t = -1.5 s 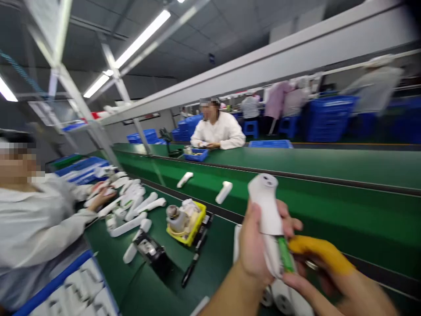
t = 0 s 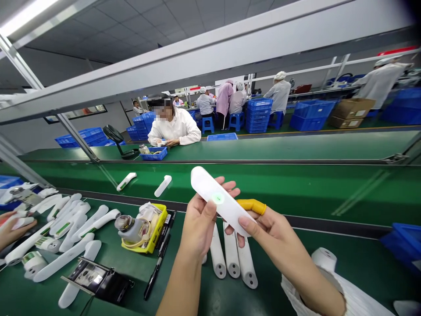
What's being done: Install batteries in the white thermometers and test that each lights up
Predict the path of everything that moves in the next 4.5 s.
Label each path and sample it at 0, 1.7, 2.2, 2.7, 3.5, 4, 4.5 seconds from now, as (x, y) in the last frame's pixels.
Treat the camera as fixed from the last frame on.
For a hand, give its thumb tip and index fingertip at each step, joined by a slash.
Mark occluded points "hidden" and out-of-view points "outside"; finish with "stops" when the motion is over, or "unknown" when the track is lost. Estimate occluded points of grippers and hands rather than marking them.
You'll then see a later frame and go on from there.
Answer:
white thermometer: (220, 200) (199, 192) (191, 192) stops
white thermometer: (217, 253) (217, 253) (218, 249) (225, 246) (192, 229) (202, 227) (185, 227)
green battery: hidden hidden hidden (359, 206) (216, 239) (222, 238) hidden
green battery: hidden hidden hidden (346, 216) (278, 231) (239, 240) hidden
left hand: (217, 197)/(220, 180) (201, 207)/(199, 202) (196, 255)/(200, 247) (178, 186)/(182, 180) (178, 187)/(183, 183) (183, 190)/(186, 186) (169, 191)/(175, 188)

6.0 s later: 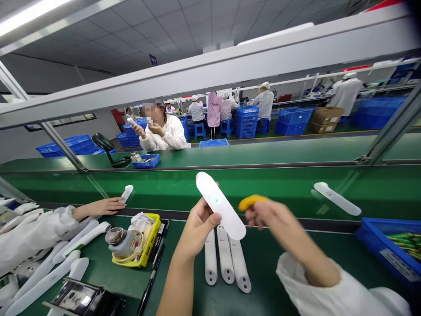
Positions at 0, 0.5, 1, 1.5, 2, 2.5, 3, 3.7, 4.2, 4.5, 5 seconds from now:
white thermometer: (220, 205) (194, 201) (184, 193) (164, 196) stops
white thermometer: (337, 198) (337, 198) (337, 198) (324, 195) (296, 197) (244, 207) (208, 214) (218, 215) (214, 211) (215, 211) (217, 215)
green battery: hidden hidden hidden hidden hidden (290, 188) (223, 237) (230, 237) hidden hidden hidden
left hand: (223, 210)/(220, 188) (203, 207)/(196, 197) (220, 205)/(211, 197) (331, 219)/(324, 206) (291, 206)/(277, 194) (230, 202)/(234, 192) (198, 200)/(213, 194) (207, 203)/(222, 187) (220, 203)/(218, 190) (213, 200)/(218, 191) (202, 206)/(219, 194)
right hand: (257, 197)/(253, 211) (383, 221)/(390, 232) unknown

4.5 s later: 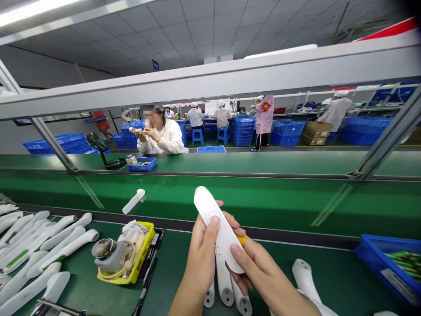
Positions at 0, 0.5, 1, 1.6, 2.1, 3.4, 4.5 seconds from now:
white thermometer: (219, 228) (222, 233) (223, 235) (230, 219) (198, 205) (195, 216) (195, 216)
white thermometer: (305, 280) (305, 280) (305, 280) (305, 280) (305, 280) (237, 243) (208, 233)
green battery: hidden hidden hidden hidden hidden (319, 263) (227, 262)
green battery: hidden hidden hidden hidden hidden (350, 293) (255, 259)
left hand: (216, 214)/(220, 204) (206, 223)/(224, 208) (207, 222)/(217, 195) (229, 217)/(224, 203) (199, 212)/(194, 201) (241, 221)/(254, 225) (196, 212)/(217, 219)
right hand: (230, 243)/(231, 263) (236, 249)/(235, 270) (236, 247)/(226, 257) (261, 236)/(255, 241) outside (330, 240)/(316, 242) (252, 264)/(243, 241)

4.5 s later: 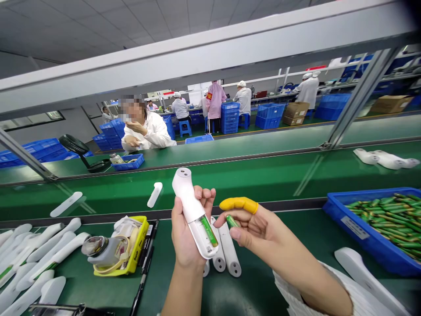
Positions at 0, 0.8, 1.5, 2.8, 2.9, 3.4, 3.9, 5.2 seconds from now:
white thermometer: (194, 212) (204, 211) (207, 206) (231, 184) stops
white thermometer: (230, 251) (230, 251) (230, 251) (233, 227) (233, 227) (244, 212) (203, 222) (194, 215)
green battery: (209, 231) (224, 223) hidden hidden hidden hidden hidden hidden
green battery: hidden hidden hidden hidden hidden hidden (285, 192) (208, 228)
green battery: hidden hidden hidden hidden hidden hidden (294, 203) (224, 230)
left hand: (179, 194)/(196, 195) (192, 203)/(193, 186) (198, 208)/(205, 187) (250, 265)/(243, 236) (250, 260)/(242, 234) (241, 213)/(235, 191) (178, 191)/(190, 184) (169, 190)/(181, 186)
right hand: (227, 226)/(222, 211) (219, 241)/(217, 210) (224, 216)/(216, 213) (350, 203)/(356, 200) (355, 210)/(361, 208) (374, 198)/(373, 204) (282, 175)/(274, 182) (203, 236)/(208, 225)

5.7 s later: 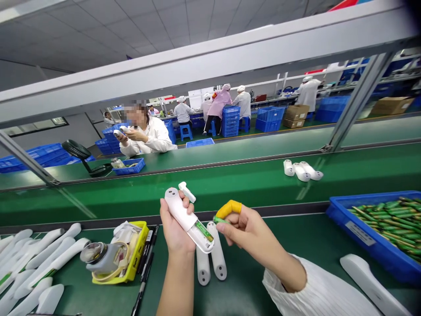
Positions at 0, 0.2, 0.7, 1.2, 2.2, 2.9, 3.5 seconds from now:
white thermometer: (189, 220) (193, 220) (188, 223) (202, 204) (215, 210) (185, 203) (172, 197)
bunch of white thermometers: (302, 170) (302, 170) (302, 170) (302, 170) (302, 170) (258, 171) (247, 170)
green battery: (220, 220) (214, 233) (207, 234) hidden hidden hidden hidden
left hand: (164, 198)/(176, 194) (169, 197)/(179, 194) (161, 203)/(177, 200) (199, 197)/(194, 181) (219, 220)/(219, 192) (191, 210)/(184, 199) (188, 204)/(186, 199)
right hand: (214, 221)/(217, 223) (214, 223)/(210, 231) (202, 247)/(192, 225) (225, 207)/(214, 205) (222, 211)/(226, 228) (254, 183)/(254, 174) (244, 178)/(245, 174)

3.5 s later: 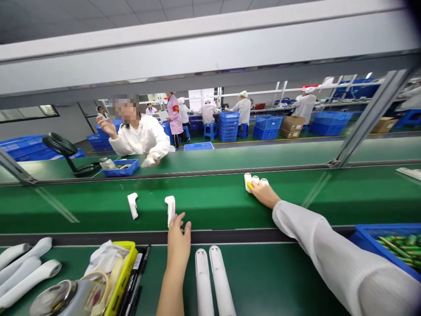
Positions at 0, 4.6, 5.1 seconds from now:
bunch of white thermometers: (255, 182) (245, 274) (245, 274)
left hand: (188, 221)/(186, 213) (213, 232)/(216, 226) outside/(285, 279)
right hand: (251, 191)/(251, 186) (261, 224)/(251, 216) outside

